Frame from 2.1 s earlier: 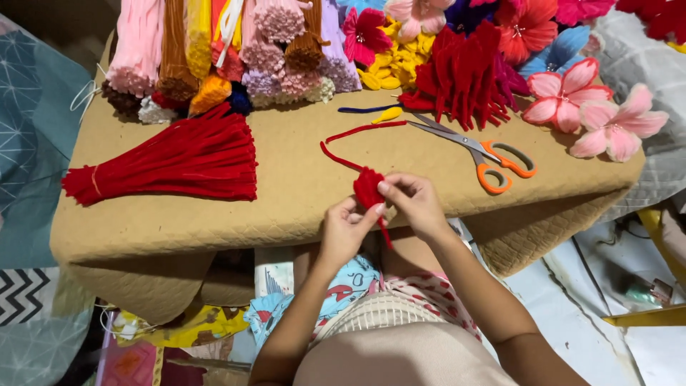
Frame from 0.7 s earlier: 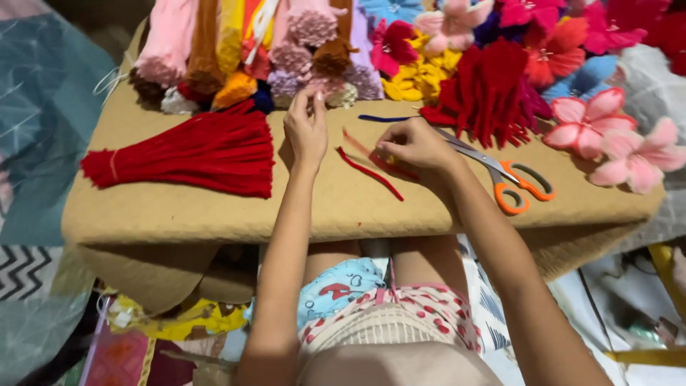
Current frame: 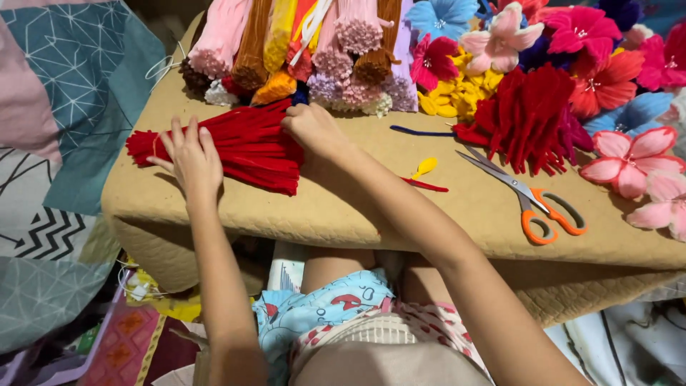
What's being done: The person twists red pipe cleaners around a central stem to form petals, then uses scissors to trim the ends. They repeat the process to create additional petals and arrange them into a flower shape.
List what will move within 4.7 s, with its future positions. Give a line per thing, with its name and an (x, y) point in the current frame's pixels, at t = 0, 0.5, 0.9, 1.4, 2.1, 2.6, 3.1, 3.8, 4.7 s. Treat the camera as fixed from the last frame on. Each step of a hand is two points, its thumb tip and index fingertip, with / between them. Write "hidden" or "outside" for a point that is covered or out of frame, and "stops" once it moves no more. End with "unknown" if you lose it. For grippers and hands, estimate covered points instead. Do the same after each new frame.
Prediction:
red pipe cleaner: hidden (410, 139) (390, 160) (409, 169) (410, 171) (416, 174) (419, 236) (409, 230) (380, 196)
left hand: (203, 129)/(196, 119) (261, 167)/(257, 150) (359, 128)/(369, 112) (351, 171)/(361, 139) (337, 170)/(347, 153) (337, 176)/(342, 157) (404, 194)/(405, 186) (411, 205)/(413, 196) (358, 176)/(366, 168)
right hand: (284, 132)/(287, 127) (483, 173)/(482, 165) (476, 199)/(477, 193) (483, 178)/(472, 165) (493, 180)/(488, 169) (491, 180)/(496, 167) (424, 190)/(448, 188) (410, 206)/(416, 192) (404, 224)/(416, 203)

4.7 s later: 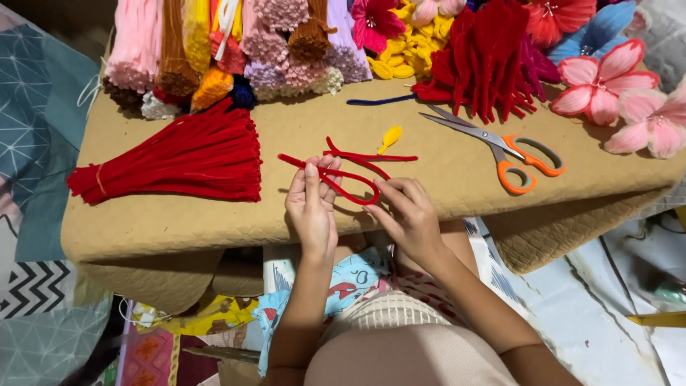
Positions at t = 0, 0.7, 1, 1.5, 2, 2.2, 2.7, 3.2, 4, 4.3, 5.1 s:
red pipe cleaner: (338, 182) (323, 180) (364, 180) (340, 152) (327, 136) (332, 134) (335, 144) (359, 167) (276, 126) (294, 143) (339, 148)
orange-handled scissors: (498, 144) (498, 144) (498, 144) (502, 147) (506, 152) (454, 195) (400, 222) (391, 196) (472, 131) (471, 133) (469, 137)
left hand: (310, 166)/(317, 156) (299, 172)/(305, 162) (357, 180)/(334, 147) (338, 157)/(353, 158) (328, 142)/(342, 148) (334, 139)/(347, 136) (338, 149)/(350, 144) (362, 175)/(369, 171) (285, 123)/(280, 118) (291, 130)/(292, 126) (307, 136)/(314, 124)
right hand: (369, 206)/(376, 182) (371, 201)/(369, 196) (395, 179)/(393, 173) (511, 172)/(516, 167) (529, 184)/(511, 172) (458, 244)/(442, 237) (448, 231)/(412, 266) (434, 194)/(391, 236) (489, 167)/(487, 152) (480, 141)/(486, 122) (372, 172)/(368, 166)

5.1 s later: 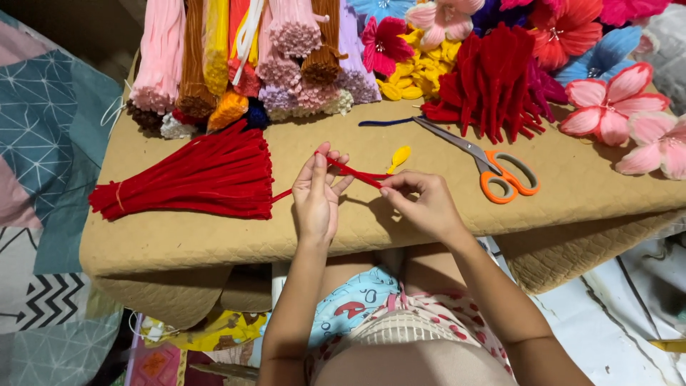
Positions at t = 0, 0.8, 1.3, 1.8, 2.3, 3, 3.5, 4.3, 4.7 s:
red pipe cleaner: (352, 172) (348, 174) (348, 177) (378, 177) stops
red pipe cleaner: hidden hidden hidden hidden hidden (294, 154) (436, 201) (311, 191) (284, 176)
left hand: (320, 157)/(327, 146) (297, 167)/(298, 163) (300, 173)/(302, 168) (314, 184)/(294, 162) (172, 178)/(161, 166) (183, 185)/(163, 169) (431, 213)/(445, 194) (261, 160)/(270, 144) (256, 169)/(264, 153)
right hand: (383, 193)/(379, 187) (393, 185)/(389, 183) (386, 188)/(382, 172) (415, 166)/(417, 151) (253, 164)/(255, 162) (323, 164)/(334, 157) (468, 172)/(475, 160) (370, 229)/(361, 216) (365, 216)/(359, 208)

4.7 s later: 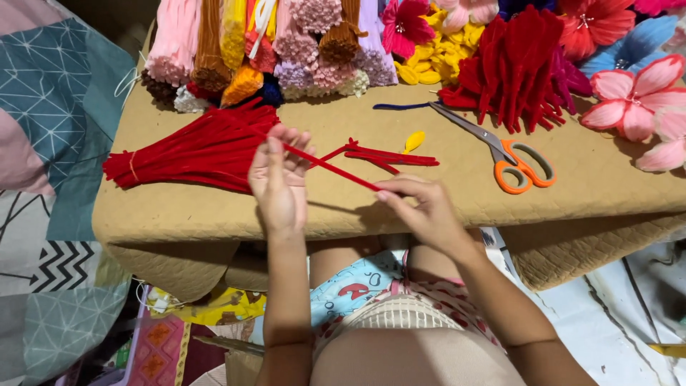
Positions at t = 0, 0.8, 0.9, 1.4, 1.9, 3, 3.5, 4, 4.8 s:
red pipe cleaner: (298, 152) (385, 145) (385, 147) (399, 213) (385, 209) (345, 176) (343, 173) (350, 173) (398, 217)
left hand: (270, 144)/(279, 129) (295, 162)/(301, 148) (300, 164)/(307, 152) (376, 168)/(377, 166) (380, 173)/(380, 170) (317, 162)/(324, 161) (314, 162)/(323, 160) (318, 165)/(321, 162) (385, 191)/(384, 187)
right hand: (377, 198)/(371, 189) (481, 133)/(480, 143) (483, 135)/(480, 143) (411, 157)/(420, 148) (385, 184)/(383, 174) (381, 200)/(387, 176) (383, 198)/(385, 187) (395, 187)/(398, 178) (391, 200)/(395, 178)

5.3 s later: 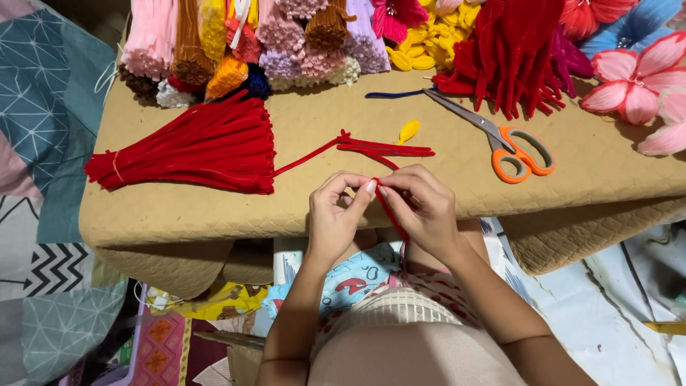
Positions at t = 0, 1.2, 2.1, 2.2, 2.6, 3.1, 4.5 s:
red pipe cleaner: (386, 151) (386, 151) (386, 151) (386, 151) (371, 148) (375, 156) (383, 203)
red pipe cleaner: (390, 211) (380, 191) (380, 195) (382, 201) (343, 203) (393, 215) (399, 228)
left hand: (374, 185)/(374, 186) (382, 192)/(382, 188) (379, 203)/(379, 196) (376, 208)/(377, 202) (327, 216)/(330, 209) (372, 215)/(374, 208) (386, 229)/(388, 226)
right hand: (380, 188)/(378, 179) (388, 184)/(387, 189) (391, 199)/(387, 195) (388, 204)/(384, 200) (377, 148)/(376, 144) (381, 168)/(368, 146) (381, 200)/(375, 198)

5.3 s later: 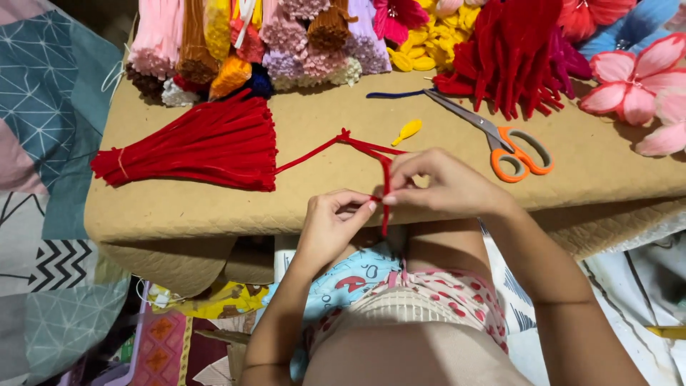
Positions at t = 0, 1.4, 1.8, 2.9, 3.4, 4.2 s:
red pipe cleaner: (386, 197) (387, 211) (379, 204) (365, 203) (380, 192) (376, 201)
red pipe cleaner: (376, 198) (379, 202) (370, 191) (376, 195) (374, 178) (375, 183)
left hand: (373, 208)/(374, 201) (376, 207)/(375, 207) (366, 197)/(367, 196) (374, 201)/(372, 202) (366, 191)/(365, 190) (370, 194)/(366, 195)
right hand: (387, 204)/(387, 201) (381, 201)/(384, 203) (380, 194)/(371, 187) (380, 191)/(378, 188) (374, 199)/(376, 182) (385, 214)/(386, 202)

